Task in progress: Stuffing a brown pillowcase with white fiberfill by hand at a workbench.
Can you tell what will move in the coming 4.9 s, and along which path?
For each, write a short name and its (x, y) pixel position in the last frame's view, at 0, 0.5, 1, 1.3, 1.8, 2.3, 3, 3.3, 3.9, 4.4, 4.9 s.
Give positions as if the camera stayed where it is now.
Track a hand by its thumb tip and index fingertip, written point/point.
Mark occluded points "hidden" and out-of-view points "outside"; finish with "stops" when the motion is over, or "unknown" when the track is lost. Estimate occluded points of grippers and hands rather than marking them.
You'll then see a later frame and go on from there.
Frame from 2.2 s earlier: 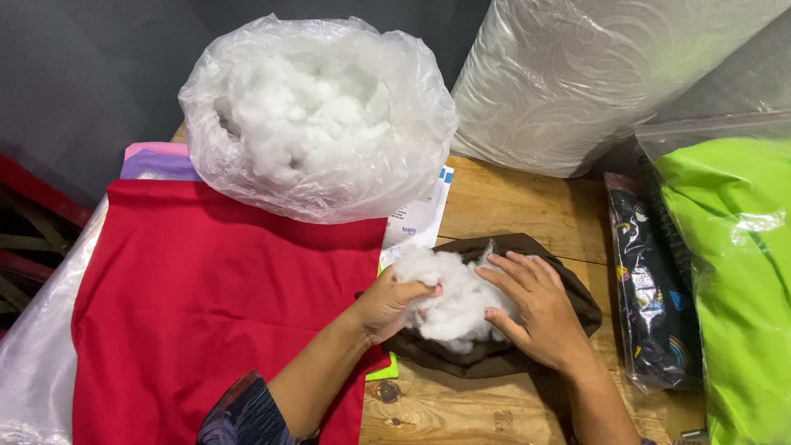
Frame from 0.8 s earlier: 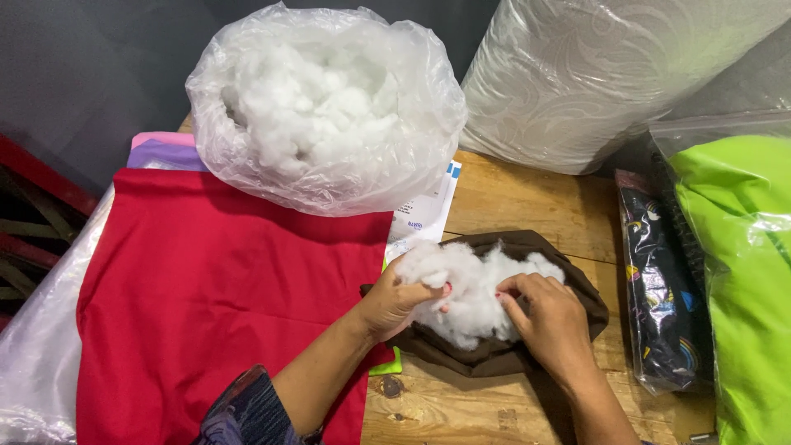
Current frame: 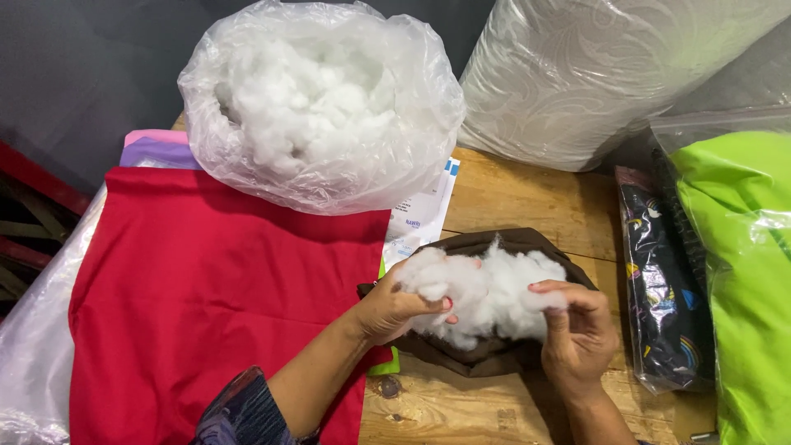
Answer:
clump of white fiberfill: (457, 290) (452, 286) (464, 300) (456, 288) (464, 297) (444, 283) (455, 295) (449, 285) (438, 274) stops
left hand: (452, 304)/(457, 268) (460, 310)/(463, 269) (468, 323)/(477, 287) (452, 291)/(459, 271) (470, 317)/(475, 289) (445, 283)/(452, 272) (449, 302)/(481, 275) (439, 288)/(448, 279) (435, 271)/(437, 261) (429, 266)/(438, 256) (437, 273)/(439, 262)
right hand: (550, 305)/(553, 300) (517, 297)/(507, 280) (502, 315)/(508, 300) (537, 302)/(559, 287) (501, 324)/(506, 289) (564, 288)/(568, 284) (521, 309)/(526, 308) (571, 293)/(584, 289) (540, 293)/(520, 278) (490, 314)/(491, 293) (585, 304)/(566, 297)

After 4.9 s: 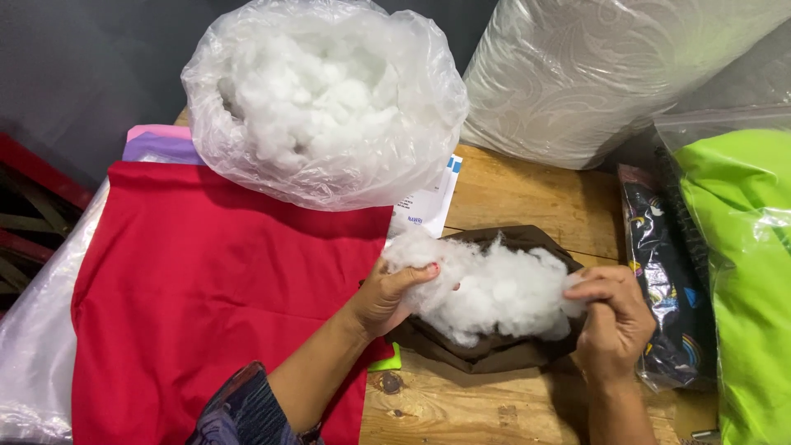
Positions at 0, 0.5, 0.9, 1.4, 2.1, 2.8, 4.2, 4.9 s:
clump of white fiberfill: (445, 274) (446, 285) (464, 290) (476, 301) (481, 308) (466, 287) (449, 278) (460, 278)
left hand: (439, 272)/(442, 260) (454, 291)/(462, 265) (468, 313)/(478, 271) (477, 336)/(485, 278) (478, 320)/(488, 294) (460, 287)/(458, 267) (432, 270)/(430, 253) (446, 299)/(465, 253)
right hand: (588, 303)/(569, 296) (457, 325)/(469, 318) (503, 322)/(514, 274) (521, 302)/(521, 296) (526, 304)/(526, 300) (520, 296)/(520, 283) (497, 303)/(485, 275) (491, 309)/(488, 296)

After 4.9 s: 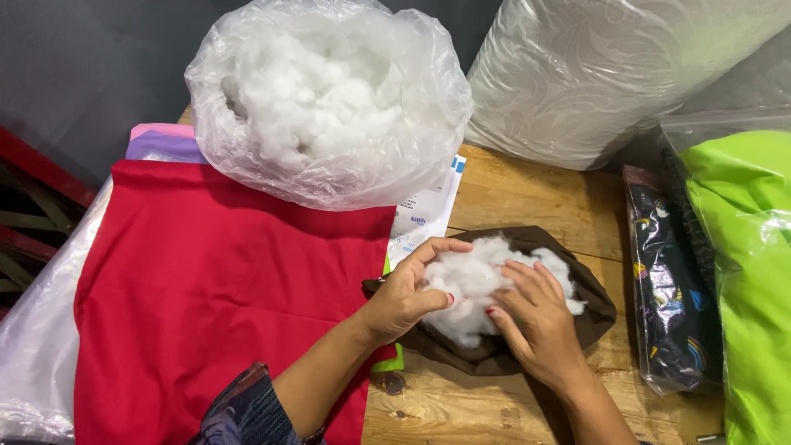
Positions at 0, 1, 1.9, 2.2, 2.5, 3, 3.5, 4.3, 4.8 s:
clump of white fiberfill: (465, 278) (485, 291) (470, 275) (467, 276) (472, 277) (478, 306) (493, 299) (471, 277) (469, 272)
left hand: (451, 300)/(470, 253) (470, 306)/(481, 261) (453, 284)/(457, 231) (454, 289)/(465, 236) (458, 303)/(474, 240) (472, 323)/(487, 291) (483, 324)/(485, 276) (433, 249)/(426, 241) (438, 251)/(430, 237)
right hand: (496, 310)/(492, 297) (567, 296)/(572, 290) (579, 291)/(552, 273) (497, 316)/(492, 295) (496, 317)/(492, 283) (503, 319)/(512, 304) (537, 306)/(538, 303) (603, 293)/(613, 299) (570, 287)/(555, 269)

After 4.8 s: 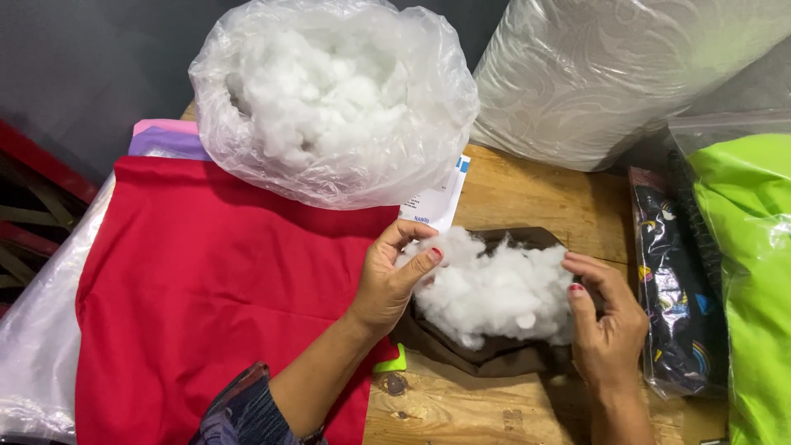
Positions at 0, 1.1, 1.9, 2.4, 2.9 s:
clump of white fiberfill: (470, 274) (470, 294) (480, 295) (476, 290) (500, 297)
left hand: (438, 252)/(431, 239) (470, 285)/(467, 269) (451, 268)/(458, 252) (455, 313)/(479, 266) (479, 307)/(474, 281)
right hand: (572, 289)/(556, 271) (498, 303)/(497, 283) (545, 298)/(550, 295) (469, 318)/(491, 288) (528, 298)/(529, 292)

